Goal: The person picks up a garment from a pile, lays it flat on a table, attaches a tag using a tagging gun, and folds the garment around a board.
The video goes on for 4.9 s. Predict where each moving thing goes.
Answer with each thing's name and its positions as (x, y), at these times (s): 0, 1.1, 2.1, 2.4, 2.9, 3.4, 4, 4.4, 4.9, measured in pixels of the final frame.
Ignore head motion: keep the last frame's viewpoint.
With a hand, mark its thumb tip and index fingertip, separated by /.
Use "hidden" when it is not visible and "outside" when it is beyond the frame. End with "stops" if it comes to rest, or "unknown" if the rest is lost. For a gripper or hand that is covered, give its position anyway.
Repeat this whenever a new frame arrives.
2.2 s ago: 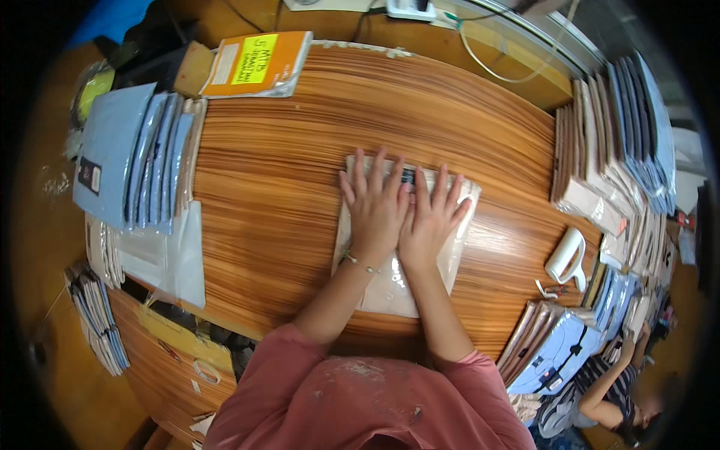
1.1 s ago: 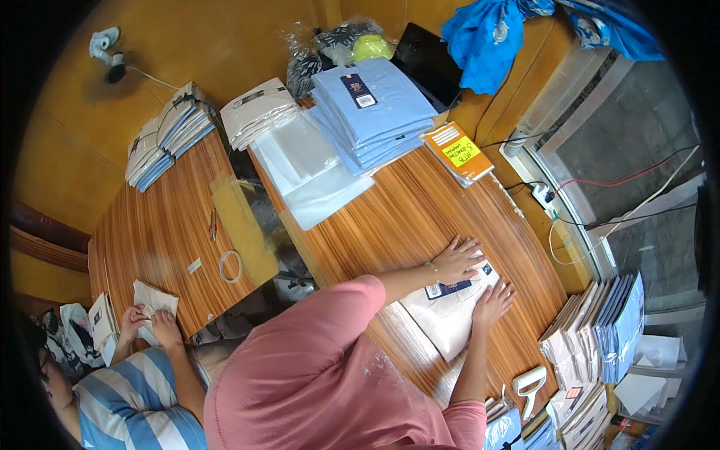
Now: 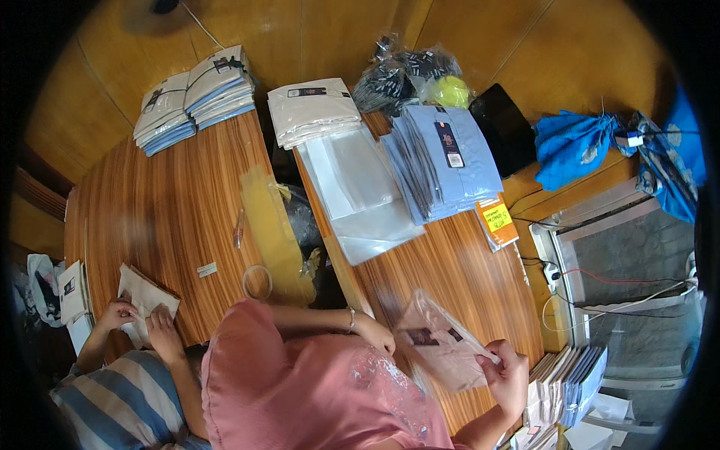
folded beige garment in clear plastic bag: (443, 343) (315, 102) (334, 112) (334, 112) hidden hidden hidden hidden hidden
left hand: (393, 362)/(384, 354) (291, 110)/(271, 101) (312, 107)/(289, 96) (458, 197)/(449, 158) (513, 369)/(536, 346) outside outside outside outside
right hand: (479, 358)/(490, 352) (466, 310)/(467, 301) (440, 365)/(442, 360) (419, 398)/(417, 388) outside outside outside outside outside

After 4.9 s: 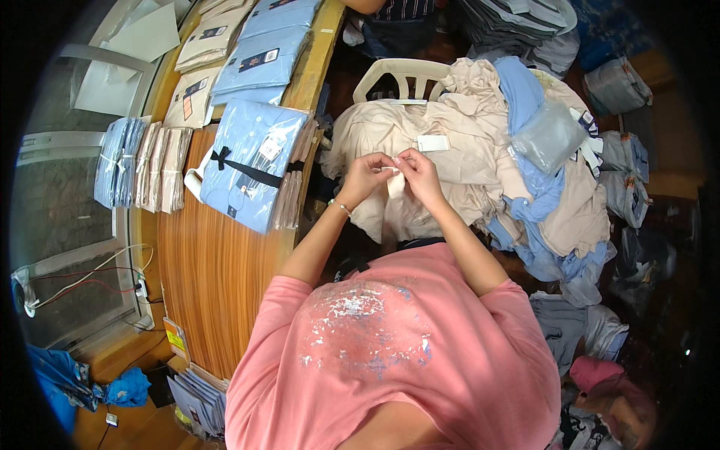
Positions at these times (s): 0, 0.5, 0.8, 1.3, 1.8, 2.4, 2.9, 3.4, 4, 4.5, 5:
cream button-front blouse: (403, 180) (407, 183) (407, 183) (396, 166) (403, 196) (410, 201) (407, 202) (409, 200) (405, 168) (410, 172) (412, 186)
left hand: (394, 172)/(393, 167) (394, 174)/(398, 165) (393, 172)/(396, 163) (338, 135)/(333, 127) (379, 186)/(380, 178) (392, 199)/(393, 192) (389, 195)/(390, 186) (389, 197)/(389, 188) (352, 195)/(350, 190) (360, 182)/(372, 179) (290, 177)/(310, 165)
right hand: (397, 160)/(396, 163) (484, 205)/(479, 214) (425, 198)/(424, 191) (408, 127)/(410, 117) (421, 180)/(422, 174) (428, 197)/(429, 191) (428, 196)/(430, 189) (431, 200)/(432, 193) (463, 153)/(454, 150) (460, 182)/(448, 181) (501, 186)/(489, 167)

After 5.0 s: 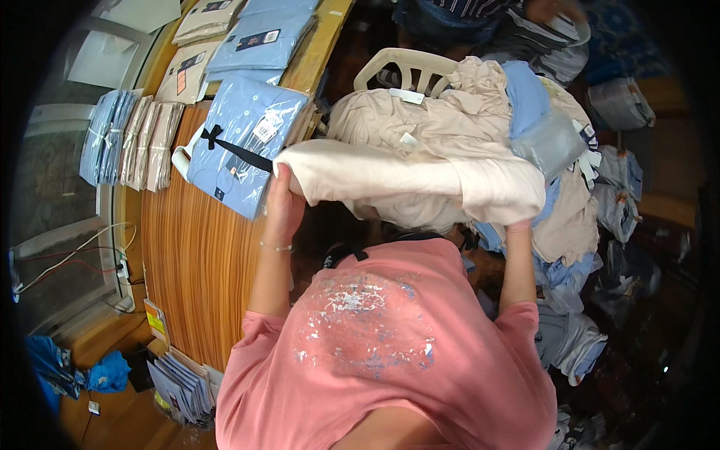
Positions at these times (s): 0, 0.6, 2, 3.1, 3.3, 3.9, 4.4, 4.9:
cream button-front blouse: (407, 180) (344, 178) (203, 379) (214, 316) (213, 315) (216, 303) stops
left hand: (281, 162)/(303, 151) (226, 158)/(241, 134) (146, 406)/(132, 394) (228, 376)/(224, 371) (197, 321)/(197, 317) (193, 292)/(193, 292) (195, 290)/(195, 290) (196, 285)/(197, 286)
right hand: (498, 188)/(487, 167) (453, 190)/(436, 184) unknown

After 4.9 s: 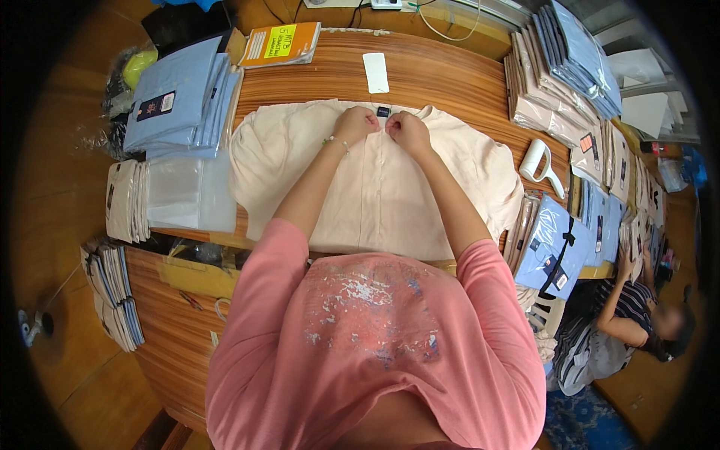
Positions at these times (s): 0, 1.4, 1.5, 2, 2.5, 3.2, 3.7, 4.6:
small metal thread snips: hidden hidden hidden hidden hidden (442, 159) (389, 172) (393, 172)
white lint roller: (539, 164) (539, 164) (539, 164) (539, 164) (540, 153) (531, 147) stops
left hand: (378, 129)/(374, 127) (375, 148)/(381, 134) (374, 145)/(378, 132) (365, 155)/(364, 150) (373, 150)/(368, 151) (370, 167)/(366, 165) stops
right hand: (389, 129)/(389, 126) (389, 150)/(390, 135) (401, 147)/(403, 133) (533, 190)/(534, 190) (523, 169)/(525, 169) (446, 170)/(453, 159) (389, 181)/(394, 168) (392, 181)/(398, 173)

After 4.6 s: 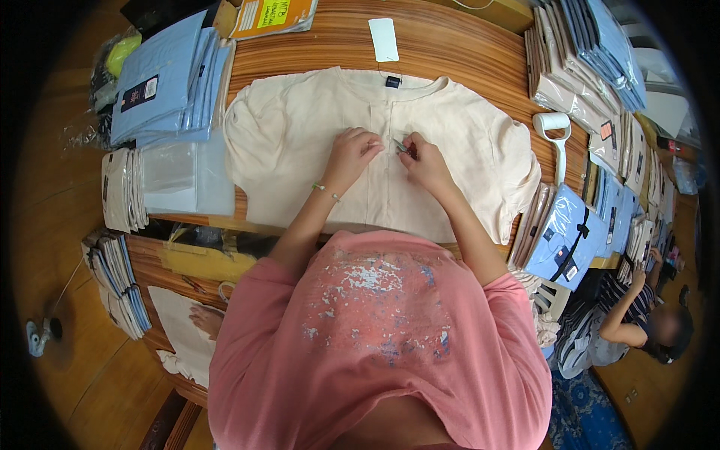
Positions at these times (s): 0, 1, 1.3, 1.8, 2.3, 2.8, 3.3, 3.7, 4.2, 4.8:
small metal thread snips: (403, 147) (396, 175) (395, 174) (408, 156) (397, 159) (395, 159) (415, 134) (414, 125) (419, 124) (422, 124)
left hand: (380, 147)/(376, 143) (379, 148)/(375, 148) (354, 167)/(350, 165) (377, 158)/(377, 155) (381, 152)/(378, 150) (380, 150)/(377, 149) (374, 122)/(375, 111) (394, 111)/(392, 102) (405, 114)/(399, 104) (407, 118)/(399, 108)
right hand: (401, 158)/(408, 149) (398, 182)/(402, 173) (399, 182)/(403, 171) (410, 167)/(414, 156) (398, 165)/(403, 158) (396, 163)/(401, 155) (412, 141)/(422, 134) (412, 133)/(423, 125) (414, 131)/(425, 122) (418, 129)/(424, 123)

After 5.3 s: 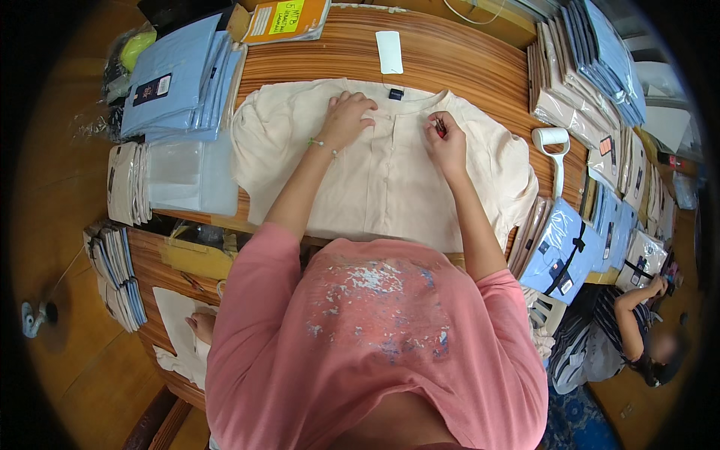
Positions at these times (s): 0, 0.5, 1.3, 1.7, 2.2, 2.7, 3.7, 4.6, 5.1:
small metal thread snips: (440, 127) (416, 131) (426, 137) (408, 144) (406, 142) (416, 139) (405, 150) (412, 145) (411, 152)
left hand: (373, 120)/(374, 110) (388, 131)/(389, 130) (391, 137)/(390, 135) (389, 133)/(389, 132) (391, 139)/(393, 136) (392, 138)/(392, 135) (386, 137)/(388, 133) (388, 139)/(391, 138) (390, 143)/(395, 140)
right hand: (427, 126)/(430, 124) (400, 129)/(400, 126) (412, 133)/(412, 135) (402, 149)/(414, 139) (402, 146)/(410, 139) (407, 142)/(415, 135) (394, 147)/(395, 142) (403, 141)/(404, 137) (399, 152)/(408, 142)

